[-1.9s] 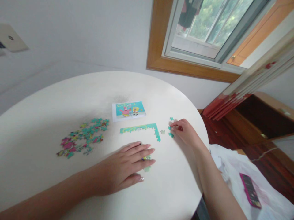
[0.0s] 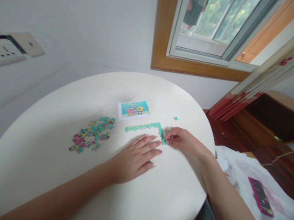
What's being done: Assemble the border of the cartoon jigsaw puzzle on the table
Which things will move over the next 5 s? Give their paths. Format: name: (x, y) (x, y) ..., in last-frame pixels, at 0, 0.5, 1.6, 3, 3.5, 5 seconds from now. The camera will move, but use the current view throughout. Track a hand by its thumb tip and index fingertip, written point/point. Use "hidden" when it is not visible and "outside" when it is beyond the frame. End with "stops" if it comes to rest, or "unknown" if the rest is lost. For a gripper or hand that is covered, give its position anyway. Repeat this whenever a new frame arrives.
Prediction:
teal jigsaw piece: (164, 142) (164, 142) (164, 142) (162, 139) (161, 138) (177, 126)
left hand: (153, 165)/(162, 153) (153, 165)/(162, 154) (153, 165)/(163, 154) (151, 151)/(158, 146) (157, 136)/(157, 139) (151, 135)/(156, 136)
right hand: (168, 141)/(165, 141) (169, 142)/(167, 143) (168, 143)/(166, 142) (164, 141)/(165, 142) (161, 141)/(164, 142) (181, 125)/(180, 128)

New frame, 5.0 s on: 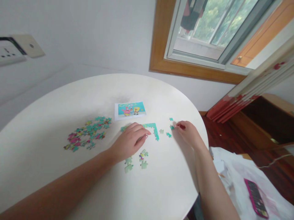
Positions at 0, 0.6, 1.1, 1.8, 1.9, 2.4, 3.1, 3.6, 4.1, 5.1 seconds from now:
teal jigsaw piece: (171, 119) (171, 119) (171, 119) (172, 120) (173, 119) (158, 141) stops
left hand: (146, 135)/(150, 136) (146, 136)/(151, 136) (146, 136)/(151, 136) (146, 136)/(152, 136) (146, 136)/(152, 137) (146, 138)/(152, 139) (146, 140)/(154, 142) (146, 144)/(156, 147) stops
right hand: (177, 126)/(175, 129) (176, 121)/(173, 118) (172, 120)/(171, 118) (173, 121)/(173, 120) (174, 121)/(173, 119) (157, 145)/(157, 141) (167, 141)/(161, 139) (162, 145)/(160, 140) stops

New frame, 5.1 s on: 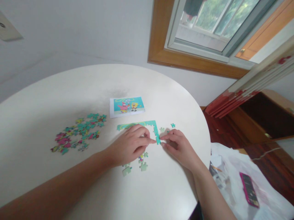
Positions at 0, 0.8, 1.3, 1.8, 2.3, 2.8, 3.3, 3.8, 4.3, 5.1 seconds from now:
left hand: (147, 143)/(156, 145) (146, 143)/(157, 144) (145, 143)/(157, 144) (146, 143)/(157, 144) (146, 142)/(157, 144) (145, 142)/(158, 143) (145, 142)/(157, 143) (145, 143)/(158, 144) (145, 144)/(157, 144) (139, 132)/(148, 133)
right hand: (164, 143)/(159, 140) (169, 142)/(160, 141) (168, 143)/(159, 142) (189, 127)/(187, 123) (186, 128)/(183, 124) (191, 126)/(188, 122) (187, 127)/(184, 122) (181, 128)/(179, 124) (175, 127)/(172, 126) (175, 128)/(172, 124)

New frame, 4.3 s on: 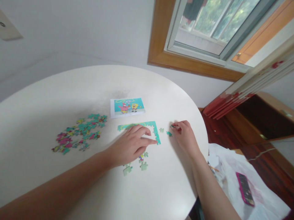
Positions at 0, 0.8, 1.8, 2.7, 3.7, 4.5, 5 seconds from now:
teal jigsaw piece: (169, 134) (169, 134) (169, 134) (170, 137) (171, 144) (160, 147) (160, 147)
left hand: (146, 144)/(157, 144) (140, 132)/(148, 134) (124, 157)/(123, 157) (130, 156)/(125, 157) (144, 153)/(143, 155) (147, 152)/(155, 148) (149, 153)/(157, 148)
right hand: (174, 128)/(171, 126) (174, 128)/(171, 125) (177, 128)/(172, 126) (175, 140)/(171, 138) (175, 148)/(170, 143) (163, 151)/(161, 147) (163, 151)/(161, 147)

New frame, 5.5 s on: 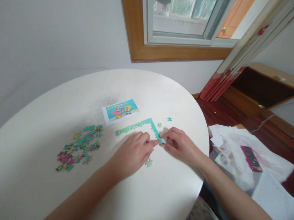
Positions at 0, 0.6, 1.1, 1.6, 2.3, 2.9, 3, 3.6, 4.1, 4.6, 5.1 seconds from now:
pale green jigsaw piece: (159, 125) (159, 125) (159, 125) (159, 125) (159, 125) (159, 125) (159, 125) (160, 125) (161, 127) (165, 140) (163, 146)
left hand: (151, 149)/(159, 144) (150, 147)/(158, 142) (149, 145)/(157, 140) (150, 145)/(158, 140) (150, 146)/(157, 141) (150, 145)/(157, 140) (150, 145)/(157, 141) (143, 140)/(148, 135) (144, 141)/(150, 137) (147, 145)/(154, 141) (151, 151)/(160, 146)
right hand: (165, 145)/(161, 140) (167, 144)/(161, 142) (164, 144)/(161, 140) (165, 144)/(161, 141) (166, 149)/(160, 142) (167, 143)/(161, 143) (168, 142)/(161, 142) (164, 128)/(159, 123) (166, 129)/(162, 126) (166, 140)/(166, 140) (169, 148)/(163, 146)

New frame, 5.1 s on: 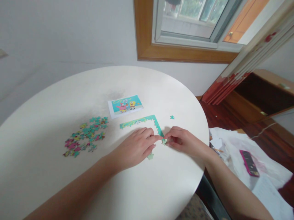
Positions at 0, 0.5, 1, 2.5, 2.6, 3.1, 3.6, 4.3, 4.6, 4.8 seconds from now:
left hand: (153, 145)/(161, 141) (154, 145)/(162, 141) (154, 144)/(162, 142) (141, 133)/(150, 130) (141, 132)/(150, 130) (141, 131)/(149, 130) (138, 130)/(146, 128) (114, 119)/(122, 122) (114, 122)/(122, 128) (116, 122)/(123, 126)
right hand: (170, 143)/(164, 141) (170, 149)/(164, 141) (169, 156)/(164, 146) (168, 124)/(156, 124) (168, 124)/(157, 125) (170, 127)/(160, 131) (169, 133)/(163, 140) (171, 127)/(161, 131) (171, 123)/(163, 125) (172, 121)/(164, 123)

